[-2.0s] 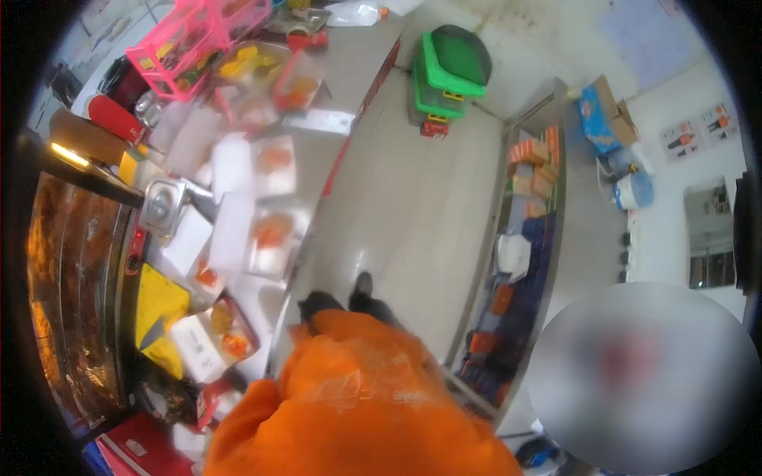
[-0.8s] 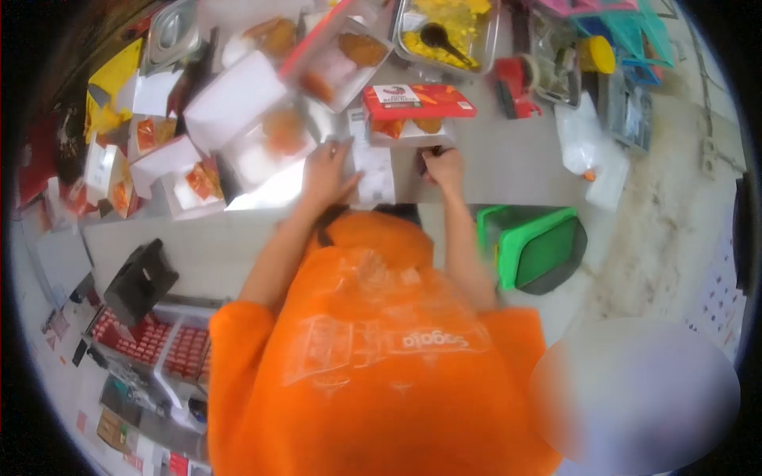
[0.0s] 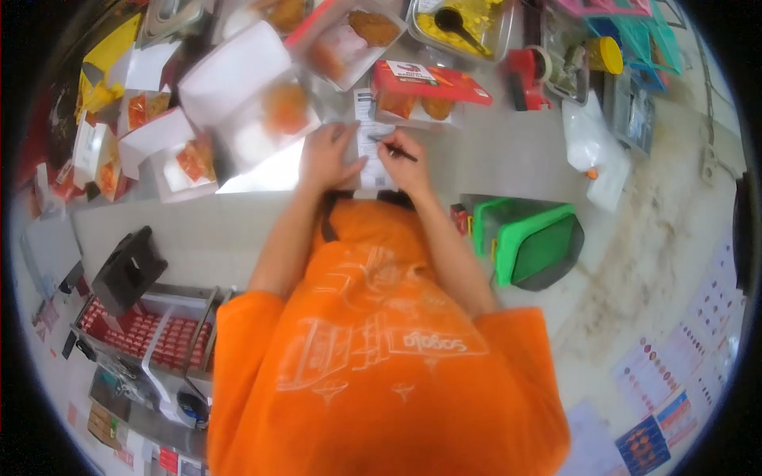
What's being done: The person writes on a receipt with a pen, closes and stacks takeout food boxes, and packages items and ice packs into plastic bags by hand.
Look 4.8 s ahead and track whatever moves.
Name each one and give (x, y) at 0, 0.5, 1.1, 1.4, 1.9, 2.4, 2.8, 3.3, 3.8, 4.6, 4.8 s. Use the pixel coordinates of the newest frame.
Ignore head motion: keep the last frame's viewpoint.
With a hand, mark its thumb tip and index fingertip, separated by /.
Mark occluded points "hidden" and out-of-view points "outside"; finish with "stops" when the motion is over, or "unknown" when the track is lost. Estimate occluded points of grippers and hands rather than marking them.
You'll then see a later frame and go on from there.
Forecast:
white paper receipt: (374, 140) (375, 144) (382, 148) (390, 152) (519, 153) (532, 144) stops
black pen: (394, 149) (403, 161) (447, 165) (430, 169) (526, 147) stops
red takeout box: (423, 93) (423, 93) (423, 93) (423, 93) (423, 93) (423, 94) (437, 141) (439, 147) (444, 144) (463, 118) (462, 119)
left hand: (362, 159)/(358, 124) (364, 166)/(358, 125) (366, 170)/(360, 129) (370, 172)/(365, 132) (487, 170)/(496, 138) (392, 80)/(377, 65) (414, 157)/(401, 136) (414, 164)/(395, 136) (431, 176)/(434, 137) (480, 147)/(479, 106) (475, 147)/(477, 104)
right hand: (381, 148)/(386, 144) (387, 162)/(391, 160) (435, 162)/(434, 167) (433, 177)/(431, 174) (524, 155)/(529, 151) (483, 91)/(488, 76) (485, 145)/(481, 131) (480, 147)/(483, 128) (471, 170)/(464, 144) (537, 120)/(535, 123) (528, 125)/(526, 128)

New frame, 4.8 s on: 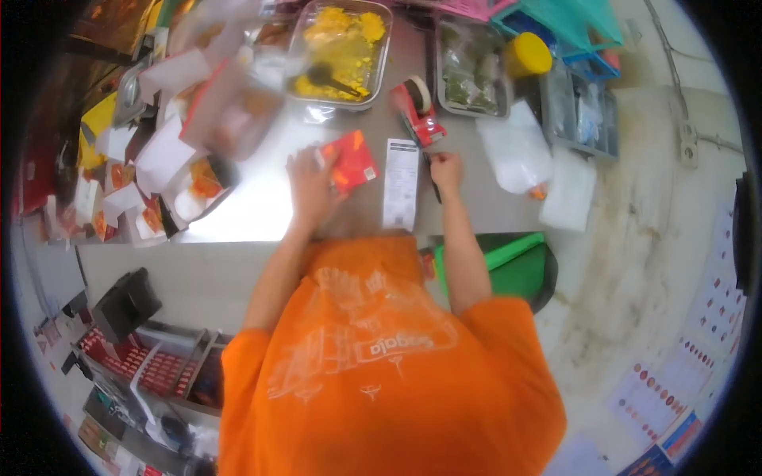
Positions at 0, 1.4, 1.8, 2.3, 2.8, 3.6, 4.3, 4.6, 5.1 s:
red takeout box: (337, 167) (277, 196) hidden hidden hidden hidden hidden hidden hidden
red takeout box: (236, 113) (232, 127) (263, 195) (274, 203) (276, 201) (290, 195) stops
left hand: (349, 191)/(337, 151) (222, 171)/(224, 175) (231, 215)/(216, 196) (246, 228)/(237, 216) (258, 230)/(234, 190) (295, 227)/(273, 180) (301, 219)/(280, 172) (304, 216)/(276, 170) (269, 213)/(235, 184)
right hand: (430, 156)/(431, 160) (268, 112)/(275, 109) (308, 180)/(316, 172) (309, 197)/(309, 182) (295, 203)/(291, 175) (353, 164)/(351, 149) (430, 155)/(435, 156) (314, 213)/(315, 215) (331, 197)/(337, 194)

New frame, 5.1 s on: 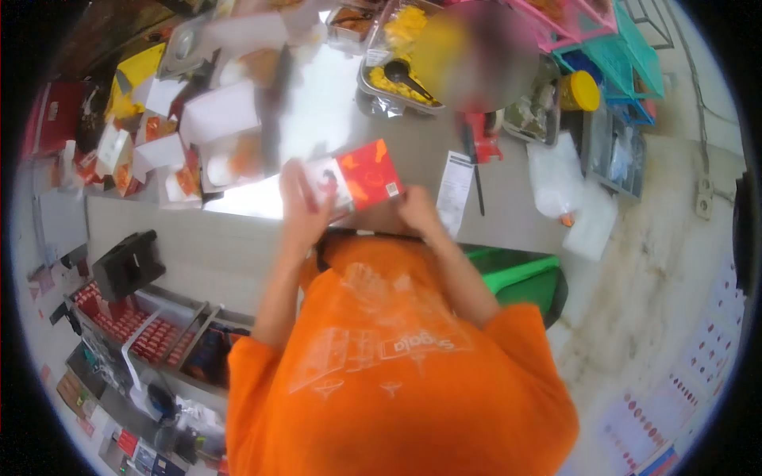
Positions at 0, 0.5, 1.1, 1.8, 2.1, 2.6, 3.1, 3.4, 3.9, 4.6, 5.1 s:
red takeout box: hidden (388, 157) (366, 145) (341, 133) stops
red takeout box: (351, 178) (388, 131) stops
red takeout box: (226, 140) (226, 140) (226, 140) (257, 165) (263, 191) (267, 189) (266, 193) (273, 194) (311, 155) (299, 151) (290, 137)
left hand: (341, 197)/(308, 160) (370, 133)/(350, 131) (325, 151)/(318, 141) (223, 167)/(222, 158) (228, 193)/(227, 176) (231, 202)/(234, 182) (248, 209)/(252, 173) (275, 228)/(264, 182) (319, 178)/(305, 138) (311, 171)/(295, 130) (273, 164)/(263, 127)
right hand: (392, 191)/(395, 190) (397, 153)/(436, 116) (393, 190)/(415, 167) (290, 157)/(303, 146) (302, 193)/(304, 181) (303, 190)/(305, 185) (274, 217)/(266, 179) (288, 222)/(272, 187) (497, 146)/(493, 149) (343, 190)/(342, 194) (302, 166)/(313, 170)

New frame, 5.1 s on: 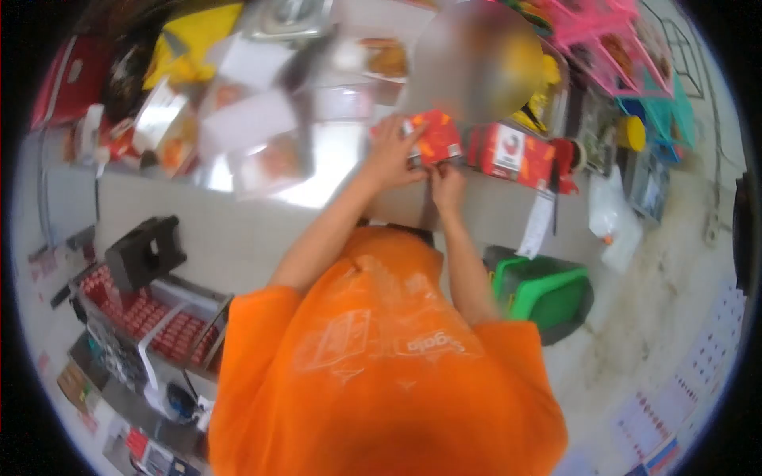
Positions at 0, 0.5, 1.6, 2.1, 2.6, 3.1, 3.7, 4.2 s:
red takeout box: (419, 140) (414, 125) stops
red takeout box: (258, 148) (260, 165) (285, 170) (292, 184) (322, 191) (432, 202) (443, 117) (430, 113)
left hand: (419, 168)/(422, 128) (216, 177)/(214, 171) (280, 198)/(260, 168) (294, 215)/(284, 183) (319, 216)/(313, 184) (423, 230)/(431, 185) (457, 147)/(430, 114) (450, 140)/(418, 100)
right hand: (424, 171)/(431, 176) (299, 140)/(306, 126) (299, 190)/(272, 171) (325, 201)/(289, 184) (332, 215)/(309, 189) (501, 217)/(500, 214) (568, 189)/(561, 185) (562, 196)/(562, 200)

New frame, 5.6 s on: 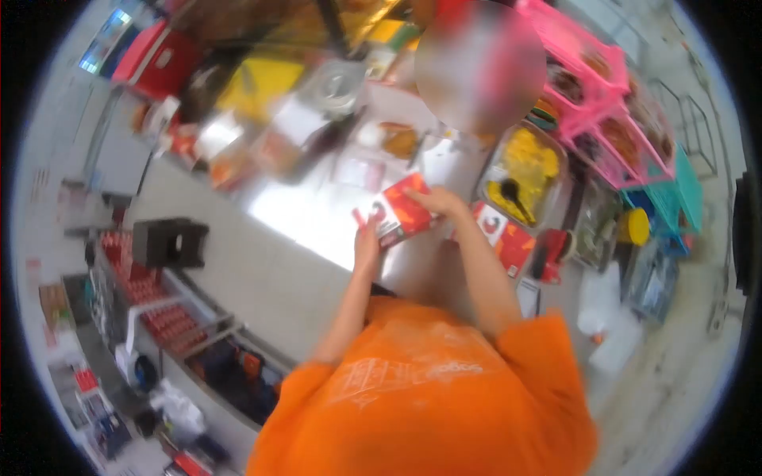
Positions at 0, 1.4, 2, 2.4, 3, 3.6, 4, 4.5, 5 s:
white paper receipt: (527, 299) (527, 299) (527, 299) (527, 299) (555, 323) (568, 305) (555, 309) stops
red takeout box: (286, 139) (288, 199) (287, 202) (294, 213) (393, 261) (420, 261) (421, 259) (428, 261) (427, 262)
red tape dispenser: (549, 255) (549, 255) (549, 255) (549, 255) (549, 255) (549, 255) (572, 270) (570, 271) (552, 274)
left hand: (377, 213)/(383, 217) (254, 203)/(256, 194) (264, 212)/(264, 187) (282, 229)/(287, 194) (378, 283)/(397, 249) (411, 284)/(423, 247) (413, 285)/(424, 247) (422, 285)/(430, 249) (422, 285)/(428, 248)
right hand: (405, 194)/(421, 205) (304, 204)/(308, 193) (293, 210)/(302, 189) (288, 233)/(288, 205) (542, 321)/(554, 321) (562, 283)/(579, 284) (566, 291)/(587, 282) (558, 291)/(558, 293) (561, 302)/(555, 302)

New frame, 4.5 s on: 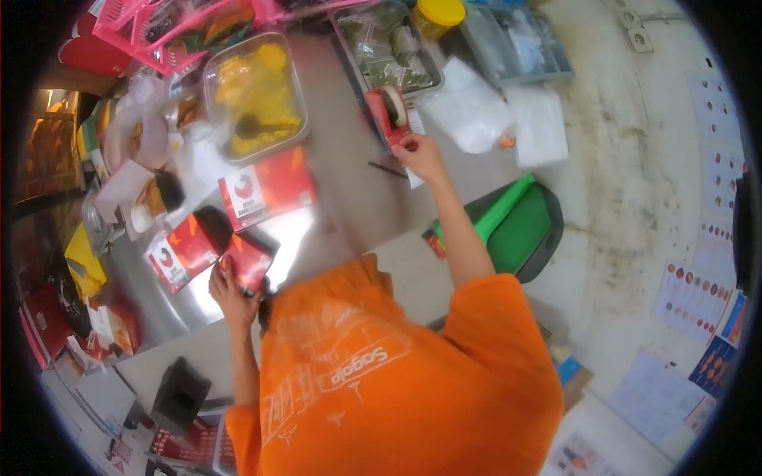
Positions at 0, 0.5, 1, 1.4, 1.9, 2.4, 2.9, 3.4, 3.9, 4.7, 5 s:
red takeout box: (244, 262) (244, 265) (236, 269) (241, 260) (229, 270) (229, 270) (229, 270) (229, 270) (229, 270) hidden hidden
red takeout box with round logo: (111, 327) (111, 327) (111, 327) (111, 327) (112, 321) (155, 330) (164, 327) (166, 325) (167, 321) (226, 270) (224, 270)
red tape dispenser: (389, 118) (373, 140) stops
left hand: (261, 283)/(228, 258) (261, 283)/(226, 260) (251, 283)/(229, 260) (239, 290)/(228, 266) (127, 343)/(118, 340) (138, 336)/(131, 329) (153, 340)/(155, 330) (166, 335)/(155, 315) (181, 334)/(156, 309) (244, 293)/(218, 263) (246, 285)/(218, 259)
right hand: (393, 150)/(399, 149) (406, 157)/(402, 162) (267, 280)/(272, 283) (272, 268)/(282, 266) (161, 338)/(163, 322) (161, 309)/(159, 300) (175, 325)/(178, 313) (178, 338)/(158, 320) (181, 348)/(179, 334) (397, 174)/(395, 176) (379, 200)/(379, 202)

